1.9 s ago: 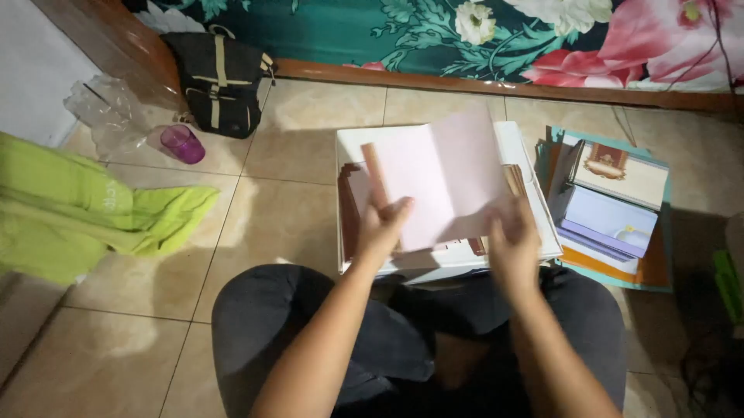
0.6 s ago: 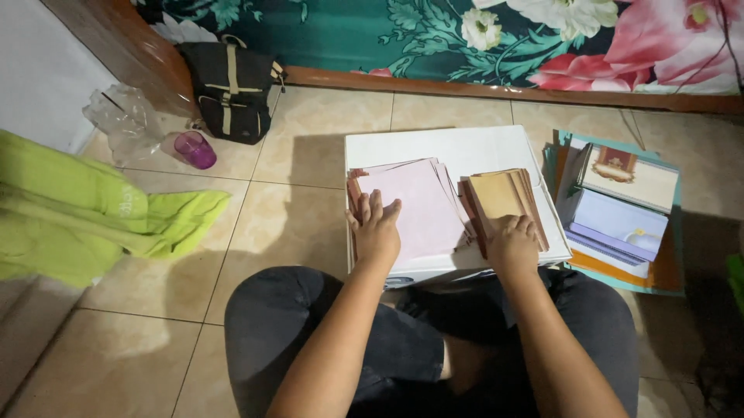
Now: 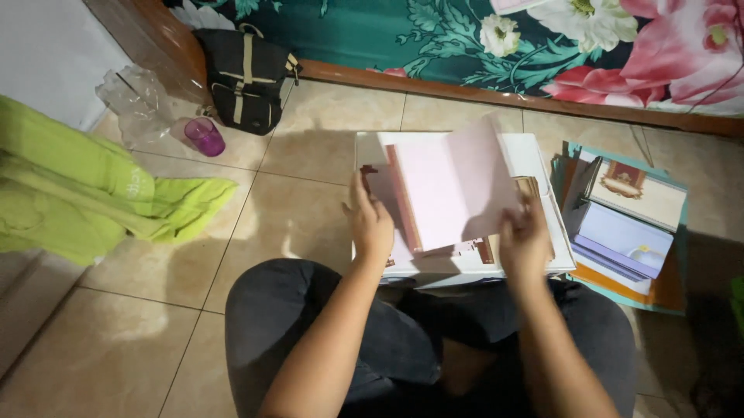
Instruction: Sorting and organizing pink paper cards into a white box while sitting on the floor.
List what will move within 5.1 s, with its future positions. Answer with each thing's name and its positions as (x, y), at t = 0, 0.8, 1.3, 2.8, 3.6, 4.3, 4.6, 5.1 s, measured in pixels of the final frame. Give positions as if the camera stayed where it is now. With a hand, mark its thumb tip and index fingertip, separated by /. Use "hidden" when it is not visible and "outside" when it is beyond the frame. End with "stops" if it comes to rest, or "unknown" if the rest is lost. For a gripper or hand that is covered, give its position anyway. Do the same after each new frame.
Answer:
pink and gold folding card: (453, 188) (416, 206) (416, 205) hidden hidden hidden hidden hidden
pink and gold folding card: hidden (506, 217) (506, 217) (418, 203) (416, 208) (416, 208) hidden hidden
pink and gold folding card: hidden hidden hidden (500, 216) (494, 215) (517, 197) (432, 188) (411, 208)
left hand: (374, 204)/(356, 174) (414, 222)/(405, 198) (406, 222)/(401, 197) (410, 222)/(405, 195) (414, 230)/(418, 205) (414, 230)/(416, 206) (404, 204)/(401, 171) (418, 229)/(417, 205)
right hand: (506, 220)/(524, 192) (415, 239)/(409, 209) (441, 247)/(446, 228) (460, 214)/(469, 198) (469, 244)/(504, 220) (552, 211)/(553, 212) (474, 214)/(475, 203) (455, 230)/(459, 206)

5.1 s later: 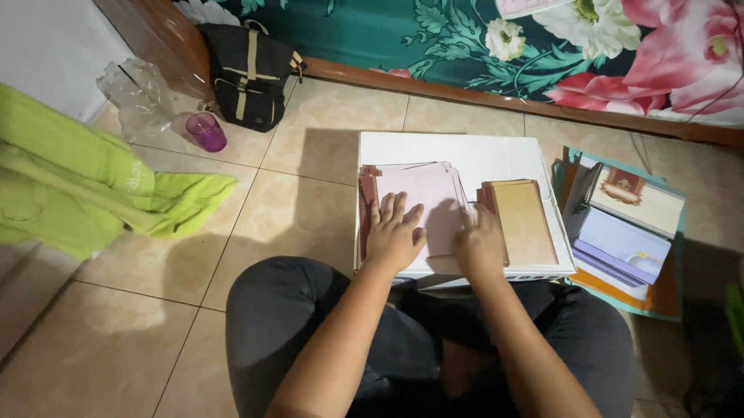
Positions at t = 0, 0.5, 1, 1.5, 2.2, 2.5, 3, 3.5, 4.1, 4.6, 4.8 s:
pink and gold folding card: (518, 223) (518, 223) (510, 220) (536, 190) (433, 215) (423, 211) (417, 212) (418, 210) (418, 210) hidden hidden
pink and gold folding card: hidden hidden hidden hidden (514, 222) (514, 222) (514, 222) (510, 219) (539, 194) (410, 206) (415, 212)
left hand: (422, 232)/(421, 208) (413, 228)/(408, 203) (411, 228)/(405, 202) (419, 224)/(415, 205) (407, 198)/(408, 175) (415, 233)/(411, 210) (412, 235)/(404, 207) (412, 233)/(402, 204) (411, 233)/(404, 205) (412, 219)/(401, 195) (418, 234)/(401, 209)
right hand: (459, 233)/(464, 210) (428, 248)/(417, 213) (494, 243)/(533, 222) (576, 214)/(589, 197) (469, 232)/(481, 214) (461, 239)/(476, 212) (410, 213)/(406, 182) (488, 241)/(531, 215) (577, 215)/(582, 203) (446, 225)/(449, 209) (454, 230)/(461, 211)

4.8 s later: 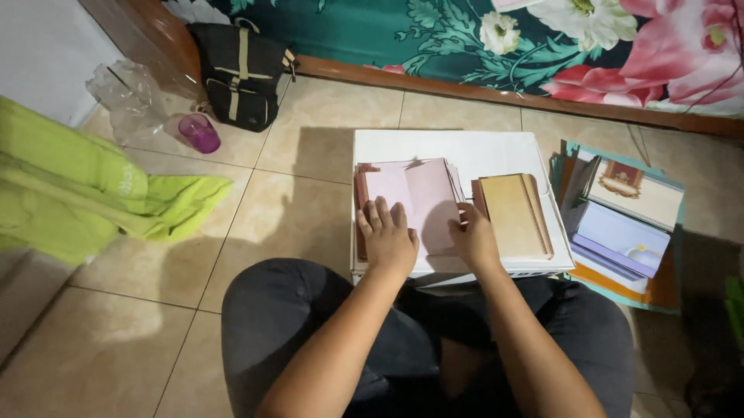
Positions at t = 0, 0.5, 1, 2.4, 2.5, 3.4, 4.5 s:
stack of unfolded pink cards: (413, 211) (413, 211) (413, 211) (413, 211) (413, 211) (404, 215) (430, 197)
pink and gold folding card: (508, 216) (508, 216) (514, 211) (407, 213) (407, 214) hidden hidden
left hand: (415, 231)/(397, 206) (411, 231)/(396, 208) (413, 232)/(398, 207) (401, 234)/(407, 209) (402, 234)/(408, 209) (370, 215)/(354, 212) (407, 196)/(403, 171)
right hand: (451, 226)/(458, 207) (436, 238)/(436, 205) (511, 232)/(542, 205) (445, 236)/(443, 219) (426, 235)/(416, 212) (444, 214)/(446, 216) (469, 209)/(475, 172)

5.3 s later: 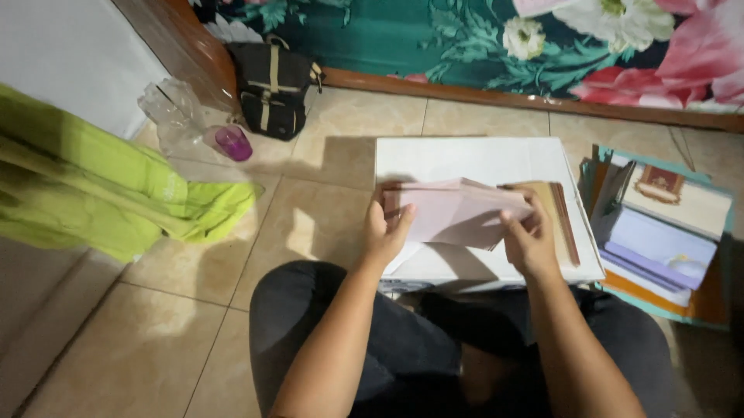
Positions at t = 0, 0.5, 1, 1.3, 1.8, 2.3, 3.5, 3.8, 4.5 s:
stack of unfolded pink cards: (455, 212) (454, 180) (460, 204) (457, 205) (460, 209) (450, 218) (431, 232) stops
pink and gold folding card: (546, 221) (546, 221) (546, 221) (546, 221) (546, 221) (546, 221) (546, 221) (546, 221) (527, 220)
left hand: (425, 200)/(395, 181) (418, 202)/(395, 188) (433, 208)/(410, 191) (424, 204)/(408, 191) (430, 210)/(414, 204) (425, 209)/(397, 202) (430, 235)/(422, 208) stops
right hand: (500, 211)/(510, 192) (484, 216)/(486, 222) (487, 217)/(500, 187) (487, 203)/(499, 189) (481, 212)/(491, 199) (471, 221)/(482, 207) (559, 366)/(552, 366) unknown

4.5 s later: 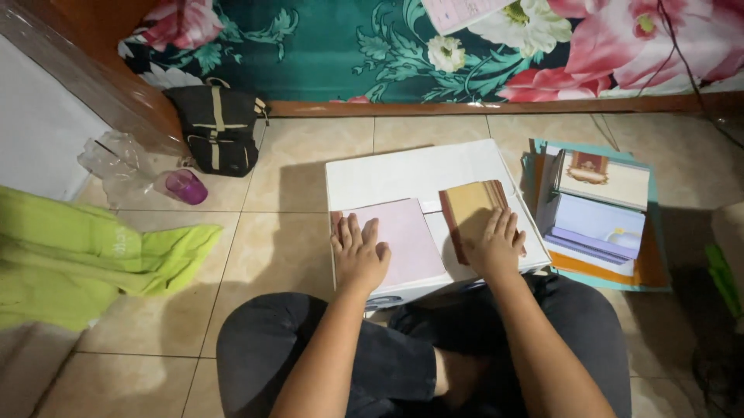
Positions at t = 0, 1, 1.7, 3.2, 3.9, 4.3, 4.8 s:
pink and gold folding card: (478, 218) (475, 220) (412, 218) (383, 248) stops
left hand: (384, 244)/(374, 222) (384, 245)/(372, 222) (361, 215)/(360, 213) (372, 253)/(349, 238) (384, 251)/(350, 230) (382, 249)/(357, 227) (381, 249)/(369, 218)
right hand: (460, 242)/(497, 213) (471, 241)/(486, 218) (455, 235)/(455, 224) (405, 290)/(422, 239) (413, 286)/(429, 236) (452, 250)/(466, 225) (465, 250)/(501, 221)

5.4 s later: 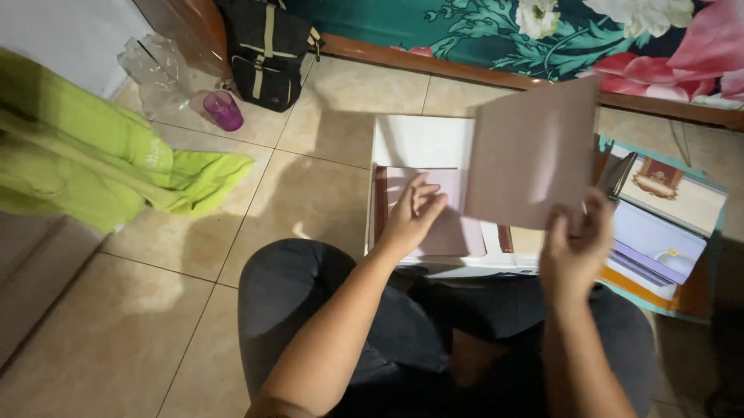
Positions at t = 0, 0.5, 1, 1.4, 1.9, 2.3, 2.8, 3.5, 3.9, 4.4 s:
pink and gold folding card: (531, 157) (428, 211) (423, 211) (421, 212) (422, 207) (422, 207) (422, 207) hidden hidden hidden
pink and gold folding card: hidden (527, 211) (527, 211) (527, 211) (527, 211) (530, 203) (528, 202) (438, 209) (435, 207) (425, 210)
left hand: (446, 202)/(430, 177) (397, 213)/(379, 187) (400, 222)/(387, 175) (403, 221)/(406, 197) (410, 213)/(408, 194) (442, 212)/(438, 190) (427, 208)/(433, 199) (400, 185)/(393, 186) (394, 195)/(387, 186) (442, 208)/(443, 188)
right hand: (558, 212)/(580, 187) (470, 238)/(481, 207) (454, 241)/(469, 212) (424, 212)/(431, 185) (450, 237)/(461, 212) (510, 226)/(534, 200) (541, 227)/(571, 199) (475, 231)/(500, 201) (468, 236)/(485, 205) (461, 243)/(460, 212)

